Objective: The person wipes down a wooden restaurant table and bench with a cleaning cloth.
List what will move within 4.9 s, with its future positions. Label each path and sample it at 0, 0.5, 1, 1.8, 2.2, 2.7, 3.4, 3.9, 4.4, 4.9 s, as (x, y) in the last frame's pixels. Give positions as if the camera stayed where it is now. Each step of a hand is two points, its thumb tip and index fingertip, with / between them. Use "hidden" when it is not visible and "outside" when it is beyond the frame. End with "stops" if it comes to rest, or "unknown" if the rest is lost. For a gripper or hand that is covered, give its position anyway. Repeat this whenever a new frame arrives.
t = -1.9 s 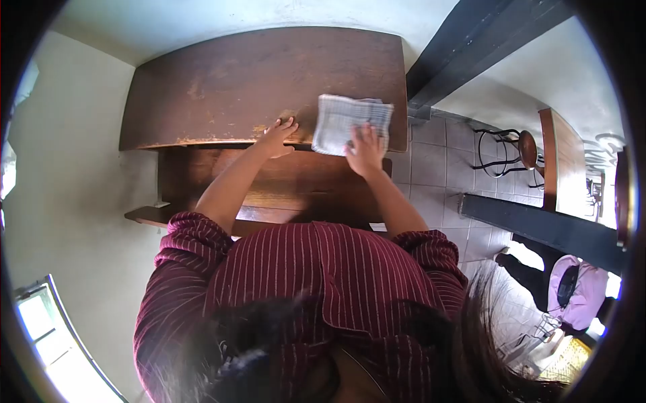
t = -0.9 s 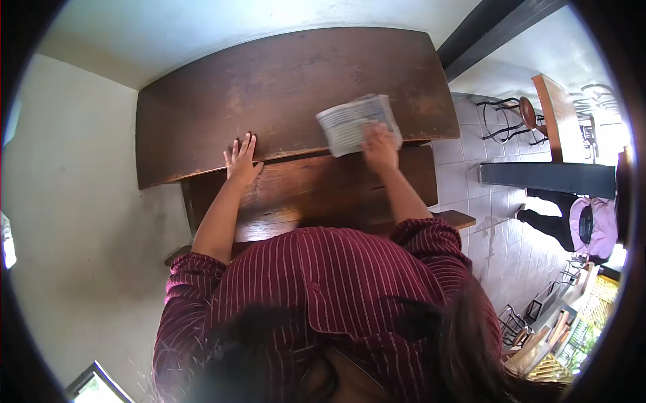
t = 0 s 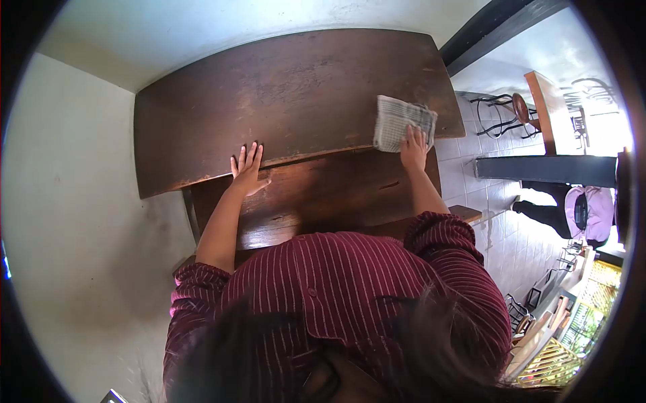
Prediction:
white checked cleaning cloth: (404, 125) (338, 133) (369, 116) (452, 225) (457, 206) (458, 135) (364, 112) (373, 117) (326, 129) (346, 137)
left hand: (269, 184)/(260, 145) (279, 170)/(269, 145) (362, 151)/(367, 120) (460, 206)/(463, 201) (455, 195)/(460, 194) (443, 117)/(457, 117) (378, 136)/(373, 117) (386, 133)/(369, 108) (347, 141)/(321, 122) (324, 157)/(325, 140)
right hand: (397, 138)/(402, 124) (344, 151)/(348, 130) (442, 206)/(443, 197) (459, 230)/(478, 216) (459, 222)/(458, 216) (477, 155)/(473, 148) (437, 178)/(434, 167) (445, 183)/(442, 177) (428, 179)/(425, 173) (353, 166)/(351, 147)

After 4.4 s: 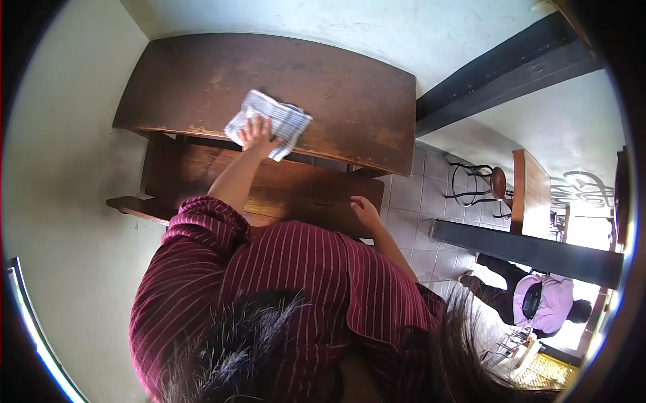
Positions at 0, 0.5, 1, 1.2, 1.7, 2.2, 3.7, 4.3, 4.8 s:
white checked cleaning cloth: (268, 124) (277, 133) (304, 132) (323, 133) (242, 110) (257, 91) (326, 68) (235, 57) (333, 72)
left hand: (283, 141)/(268, 117) (252, 144)/(260, 130) (187, 122)/(185, 105) (190, 112)/(186, 95) unknown
right hand: (352, 204)/(352, 198) (273, 160)/(278, 143) (294, 130)/(308, 118) (315, 126)/(335, 120) (236, 111)/(242, 94) (250, 90)/(258, 82) (314, 57)/(333, 55) (225, 60)/(232, 47) (322, 63)/(342, 61)

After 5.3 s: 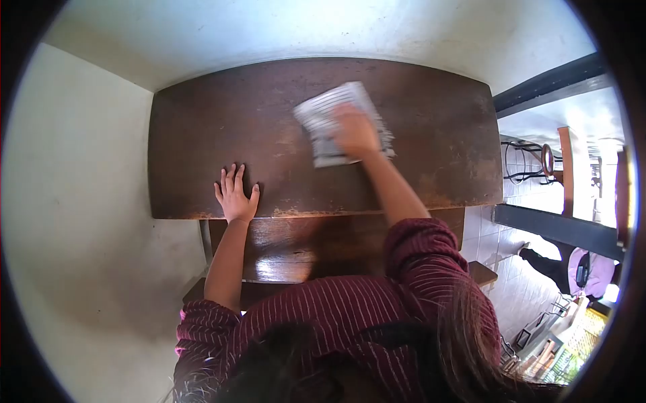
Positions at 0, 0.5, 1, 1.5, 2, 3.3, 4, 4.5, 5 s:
white checked cleaning cloth: (342, 125) (384, 144) (418, 172) (313, 195) (444, 179) (391, 98) (455, 149) (485, 180) (443, 93)
left hand: (255, 186)/(242, 165) (253, 186)/(240, 166) (249, 185)/(240, 165) (249, 184)/(241, 164) (270, 174)/(254, 158) (335, 172)/(319, 150) stops
right hand: (337, 132)/(341, 110) (372, 145)/(387, 132) (411, 172)/(421, 159) (312, 204)/(304, 186) (438, 180)/(447, 164) (379, 104)/(385, 81) unknown

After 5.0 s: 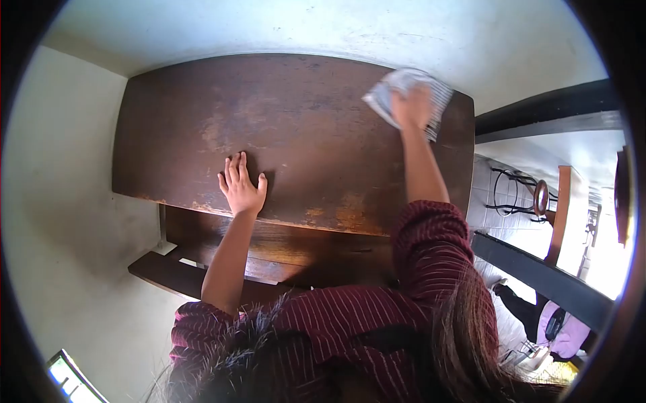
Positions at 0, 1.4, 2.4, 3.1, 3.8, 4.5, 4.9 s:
white checked cleaning cloth: (410, 102) (285, 163) (236, 123) (190, 119) (327, 84) (293, 98) (319, 144)
left hand: (259, 176)/(241, 152) (257, 177)/(246, 161) (156, 166)/(147, 152) stops
right hand: (395, 92)/(418, 85) (282, 173)/(279, 151) (228, 132)/(235, 112) (185, 125)/(183, 109) (308, 77)/(333, 62) (281, 100)/(296, 83) (303, 139)/(325, 128)

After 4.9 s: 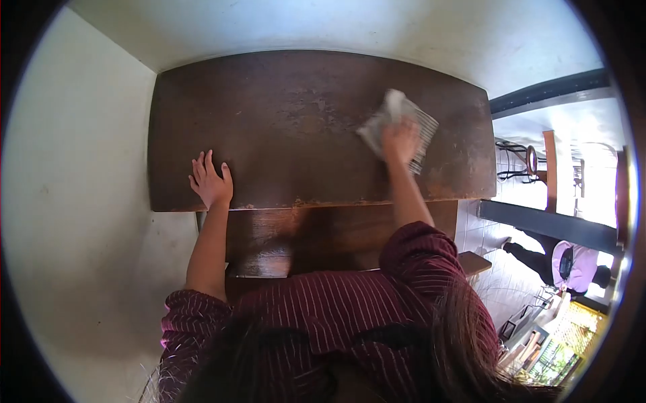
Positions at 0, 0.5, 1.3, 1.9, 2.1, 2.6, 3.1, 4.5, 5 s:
white checked cleaning cloth: (400, 131) (343, 148) (373, 175) (470, 166) (474, 155) (468, 154) (461, 152) (456, 150) (427, 129)
left hand: (222, 164)/(208, 150) (223, 164)/(209, 150) (256, 163)/(238, 150) (344, 162)/(323, 148) stops
right hand: (386, 127)/(403, 117) (338, 153)/(341, 135) (360, 185)/(365, 160) (463, 163)/(474, 149) (467, 152)/(478, 140) unknown

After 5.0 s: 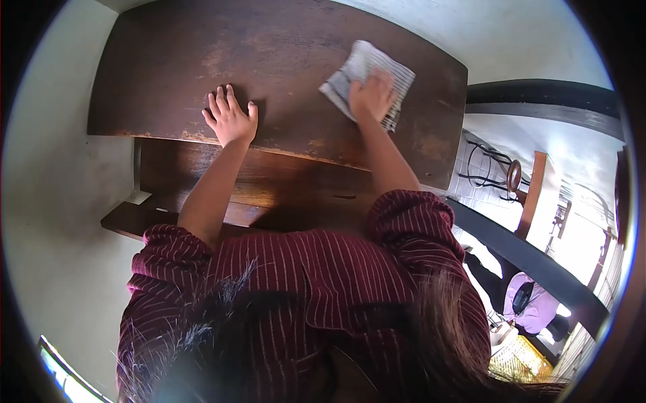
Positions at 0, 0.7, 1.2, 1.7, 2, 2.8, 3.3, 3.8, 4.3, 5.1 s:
white checked cleaning cloth: (368, 86) (438, 155) (303, 132) (443, 150) (386, 108) (429, 152) (308, 123) (304, 121) (294, 120) (184, 99)
right hand: (357, 81)/(377, 68) (430, 148)/(446, 142) (295, 148)/(302, 121) (437, 138)/(452, 137) (377, 107)/(394, 98) (420, 143)/(438, 140) (294, 133)/(304, 103) (289, 127)/(298, 99) (346, 118)/(360, 101) (352, 116)/(363, 102)

